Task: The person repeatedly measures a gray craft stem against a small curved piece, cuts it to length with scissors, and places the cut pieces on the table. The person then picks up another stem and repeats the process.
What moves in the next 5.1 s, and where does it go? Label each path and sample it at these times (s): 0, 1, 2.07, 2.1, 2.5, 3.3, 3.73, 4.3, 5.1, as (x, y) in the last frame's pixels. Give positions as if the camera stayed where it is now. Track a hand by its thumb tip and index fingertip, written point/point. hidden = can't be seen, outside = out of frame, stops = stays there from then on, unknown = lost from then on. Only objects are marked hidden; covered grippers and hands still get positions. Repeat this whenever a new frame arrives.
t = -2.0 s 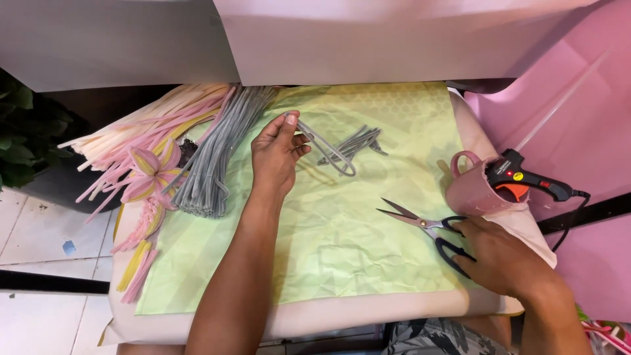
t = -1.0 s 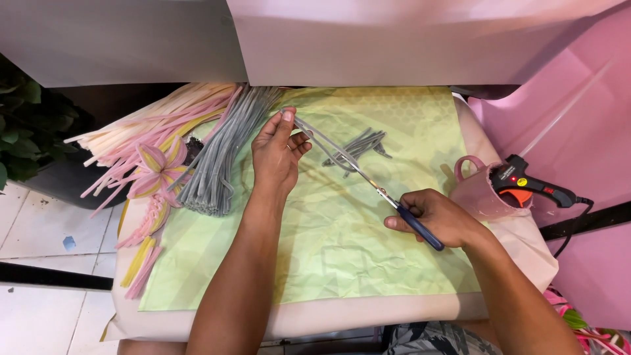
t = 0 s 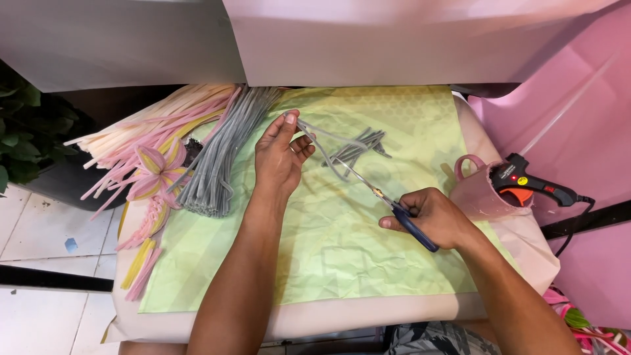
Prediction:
dark-handled scissors: (385, 198) (467, 226) (487, 219) stops
long gray craft stem: (330, 138) (349, 132) (301, 121) (302, 122) (296, 126) stops
small bunch of short gray stems: (360, 146) (370, 142) (322, 136) (322, 136) (341, 126) stops
short gray craft stem: hidden hidden hidden hidden hidden (364, 159) (370, 167) (367, 161) (362, 172)
left hand: (292, 115)/(296, 113) (360, 174)/(351, 146) (284, 150)/(286, 147) (283, 150)/(285, 150) (338, 145)/(341, 140) (355, 164)/(362, 168) (362, 172)/(369, 176) (362, 166)/(370, 166) (359, 157)/(358, 152)
right hand: (381, 224)/(407, 229) (479, 252)/(484, 233) (394, 154)/(399, 138) (394, 153)/(398, 136) (376, 158)/(370, 146) (369, 164)/(369, 155) (377, 166)/(378, 166) (373, 161)/(374, 158) (368, 160)/(368, 160)

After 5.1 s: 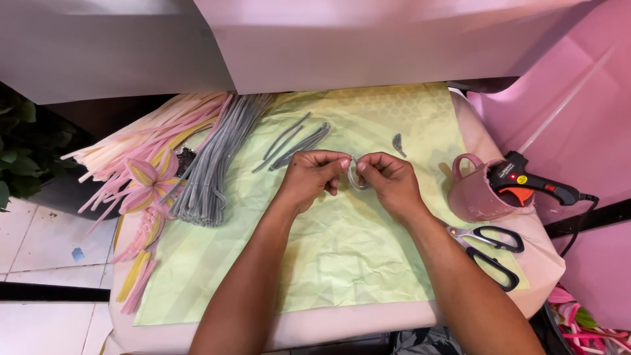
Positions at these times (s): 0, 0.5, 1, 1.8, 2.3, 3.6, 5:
short gray craft stem: (353, 177) (356, 184) (343, 158) (340, 158) (341, 165) (352, 179) (364, 154)
left hand: (349, 162)/(348, 157) (353, 167)/(353, 162) (329, 145)/(331, 145) (321, 144)/(321, 144) (324, 148)/(324, 150) (353, 173)/(354, 169) (319, 156)/(316, 148)
right hand: (359, 166)/(359, 165) (353, 171)/(354, 170) (354, 171)/(353, 163) (356, 168)/(351, 162) (352, 183)/(349, 157) (356, 184)/(353, 178) (373, 165)/(369, 160)

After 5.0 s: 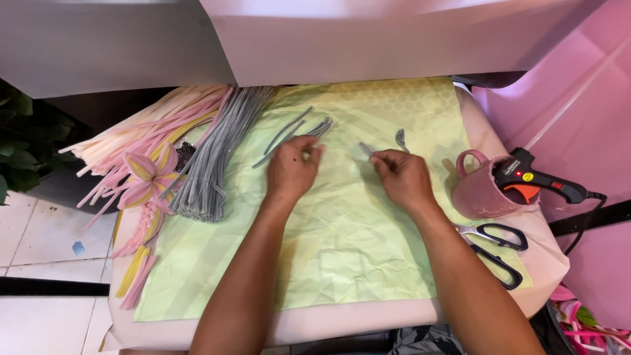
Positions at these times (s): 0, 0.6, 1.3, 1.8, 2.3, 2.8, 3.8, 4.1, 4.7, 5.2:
short gray craft stem: hidden hidden (379, 145) (350, 177) (353, 179) (362, 182) (346, 153) (343, 154) (343, 165) (352, 169)
left hand: (320, 152)/(318, 144) (280, 142)/(278, 145) (335, 166)/(341, 164) (348, 156)/(347, 154) (352, 162)/(350, 157) (357, 157)/(356, 154) (322, 138)/(325, 139) (321, 138)/(324, 140) (329, 147)/(330, 149) (346, 157)/(345, 157)
right hand: (375, 162)/(371, 157) (394, 150)/(392, 149) (394, 137)/(389, 126) (361, 158)/(355, 158) (359, 169)/(354, 170) (358, 163)/(357, 164) (355, 162)/(356, 148) (356, 164)/(355, 153) (353, 178)/(342, 168) (355, 177)/(350, 175)

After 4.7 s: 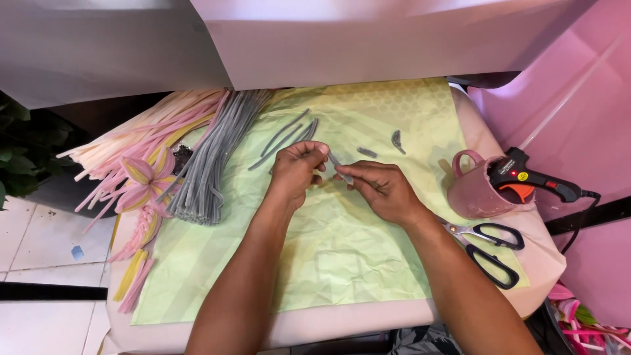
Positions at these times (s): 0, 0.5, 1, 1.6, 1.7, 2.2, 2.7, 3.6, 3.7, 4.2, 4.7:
short gray craft stem: (339, 167) (348, 171) (352, 179) (350, 166) (350, 166) (345, 165) (376, 147) (363, 151) stops
short gray craft stem: hidden hidden hidden hidden hidden hidden hidden (311, 128) (318, 122) (376, 144) (347, 176)
left hand: (325, 148)/(326, 151) (342, 159)/(341, 159) (351, 171)/(352, 171) (348, 157)/(347, 153) (348, 158)/(347, 155) (341, 158)/(339, 157) (314, 170)/(298, 163) (293, 155)/(287, 155) (300, 153)/(298, 152) (333, 163)/(338, 160) (339, 151)/(338, 149)
right hand: (349, 179)/(337, 169) (351, 178)/(346, 176) (352, 185)/(352, 183) (354, 172)/(351, 163) (356, 172)/(352, 163) (352, 172)/(351, 173) (379, 160)/(380, 159) (369, 156)/(369, 155) (363, 153)/(358, 151) (397, 134)/(391, 123) (355, 162)/(357, 159)

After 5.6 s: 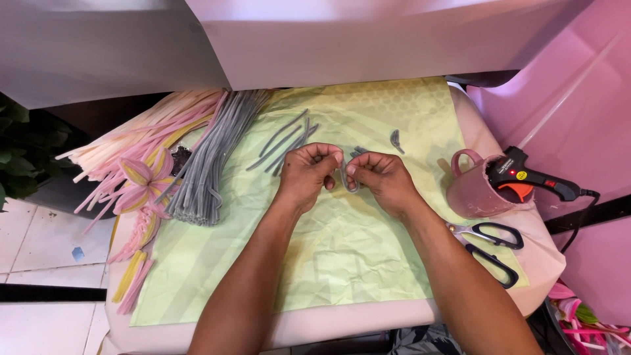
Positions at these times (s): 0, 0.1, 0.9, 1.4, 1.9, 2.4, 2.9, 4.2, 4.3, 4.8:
short gray craft stem: (345, 177) (347, 179) (334, 155) (332, 155) (337, 170) (346, 172) (351, 175) (348, 166) (349, 166) (347, 157)
left hand: (343, 156)/(341, 152) (342, 159)/(340, 153) (322, 146)/(321, 146) (314, 143)/(312, 143) (327, 151)/(325, 152) (344, 164)/(343, 161) (348, 171)/(351, 171) (345, 160)/(345, 157) (345, 159)/(345, 158) (338, 151)/(340, 151)
right hand: (347, 169)/(348, 167) (347, 170)/(347, 168) (344, 164)/(342, 159) (346, 165)/(345, 159) (347, 182)/(336, 171) (344, 185)/(346, 176) (348, 188)/(356, 189) (356, 176)/(352, 170) (357, 174)/(353, 171) (356, 174)/(356, 153)

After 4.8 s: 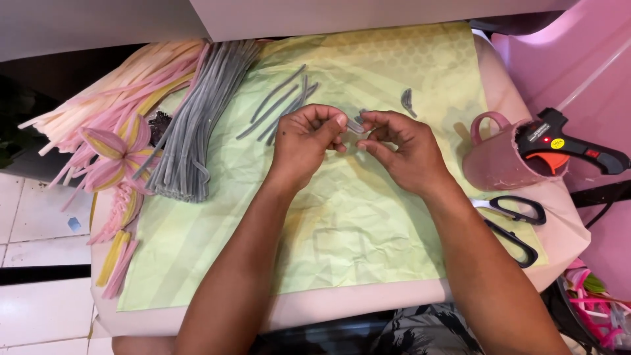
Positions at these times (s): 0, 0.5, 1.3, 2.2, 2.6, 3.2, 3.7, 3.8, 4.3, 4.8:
short gray craft stem: (354, 125) (393, 97) (370, 112) stops
short gray craft stem: hidden hidden hidden (384, 103) (353, 143) (347, 145) (344, 127) (339, 124) (333, 121) (334, 129)
left hand: (342, 117)/(344, 116) (316, 112)/(311, 107) (281, 127)/(276, 125) (329, 129)/(336, 126) (338, 120)/(340, 117) (344, 131)/(344, 128) (328, 114)/(329, 116) (325, 113)/(328, 115) (310, 106)/(309, 105) (314, 110)/(312, 110)
right hand: (363, 145)/(364, 119) (405, 110)/(407, 98) (398, 124)/(398, 114) (407, 92)/(400, 87) (369, 120)/(365, 120) (357, 140)/(352, 138) (344, 138)/(346, 119) (344, 134)/(344, 123) (349, 133)/(347, 126) (348, 145)/(342, 125)

